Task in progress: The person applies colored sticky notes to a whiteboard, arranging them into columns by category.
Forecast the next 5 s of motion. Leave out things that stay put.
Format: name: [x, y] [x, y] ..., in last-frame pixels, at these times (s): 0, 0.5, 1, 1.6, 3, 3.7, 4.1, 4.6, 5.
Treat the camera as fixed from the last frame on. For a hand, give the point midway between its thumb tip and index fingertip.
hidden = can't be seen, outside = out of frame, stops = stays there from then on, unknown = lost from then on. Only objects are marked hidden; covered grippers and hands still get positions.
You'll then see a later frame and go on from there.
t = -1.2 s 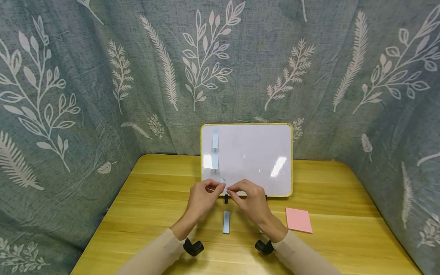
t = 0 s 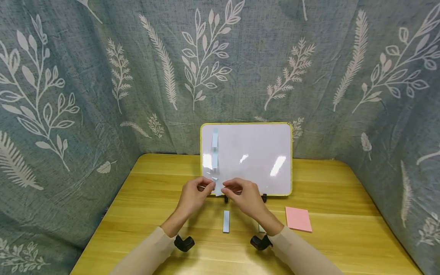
left hand: [220, 183] [220, 181] [218, 179] [212, 170] [213, 165] stops

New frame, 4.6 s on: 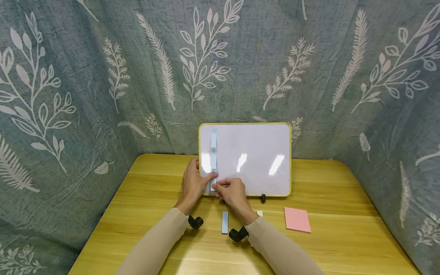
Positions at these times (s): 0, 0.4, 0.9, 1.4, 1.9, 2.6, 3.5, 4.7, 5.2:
narrow green sticky note pad: [260, 214] [260, 214] [260, 214] [260, 214] [260, 214] [260, 214] [260, 214] [258, 225] [256, 224]
left hand: [213, 164] [214, 165] [214, 165] [213, 164] [210, 165] [211, 169] [235, 194] [255, 214] [256, 217]
right hand: [219, 184] [219, 184] [219, 185] [220, 185] [225, 184] [238, 186] [254, 202] [260, 221] [257, 222]

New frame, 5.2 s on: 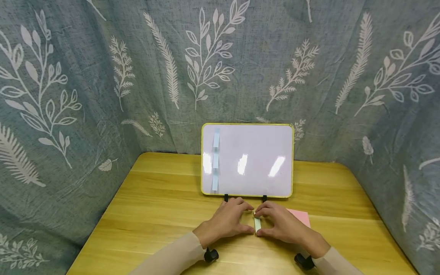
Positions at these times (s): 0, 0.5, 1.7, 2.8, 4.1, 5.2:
light green sticky note strip: hidden hidden [258, 225] [258, 224] [260, 215] [263, 208]
right hand: [259, 222] [259, 222] [259, 224] [260, 224] [266, 210] [269, 200]

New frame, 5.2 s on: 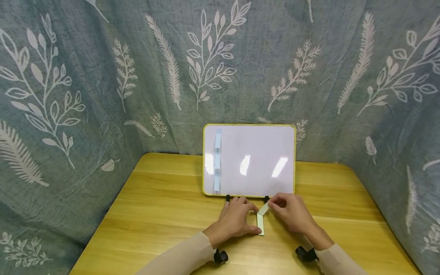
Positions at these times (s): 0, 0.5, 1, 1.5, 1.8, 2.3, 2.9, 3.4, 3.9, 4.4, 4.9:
light green sticky note strip: [265, 209] [265, 206] [269, 197] [267, 193] [264, 191] [256, 186] [246, 178] [242, 174] [243, 174] [242, 177] [241, 168]
left hand: [263, 218] [263, 219] [263, 219] [263, 218] [263, 213] [254, 188] [250, 180] [249, 176] [248, 176] [245, 174] [244, 167]
right hand: [271, 201] [273, 198] [277, 192] [276, 189] [273, 187] [267, 184] [256, 179] [253, 180] [251, 183] [249, 182] [247, 170]

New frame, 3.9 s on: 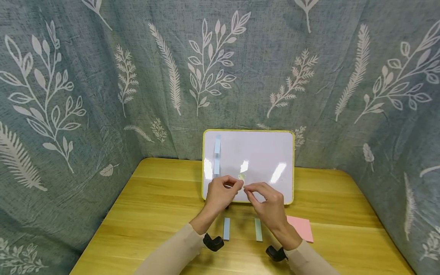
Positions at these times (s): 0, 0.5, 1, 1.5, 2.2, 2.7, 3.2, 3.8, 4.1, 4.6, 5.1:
light green sticky note strip: [242, 180] [242, 182] [240, 173] [238, 168] [236, 157] [235, 147] stops
left hand: [247, 181] [244, 179] [244, 172] [242, 166] [240, 156] [236, 143] [235, 135] [237, 134] stops
right hand: [250, 188] [249, 187] [246, 175] [243, 171] [240, 162] [240, 153] [241, 149] stops

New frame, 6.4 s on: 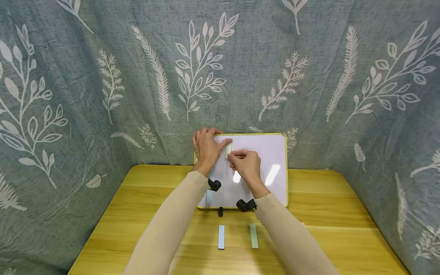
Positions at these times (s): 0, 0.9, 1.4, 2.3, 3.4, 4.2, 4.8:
left hand: [232, 136] [230, 135] [229, 134] [234, 158] [247, 205] [252, 221] [255, 226]
right hand: [233, 154] [234, 155] [235, 158] [245, 181] [254, 215] [257, 227] [256, 231]

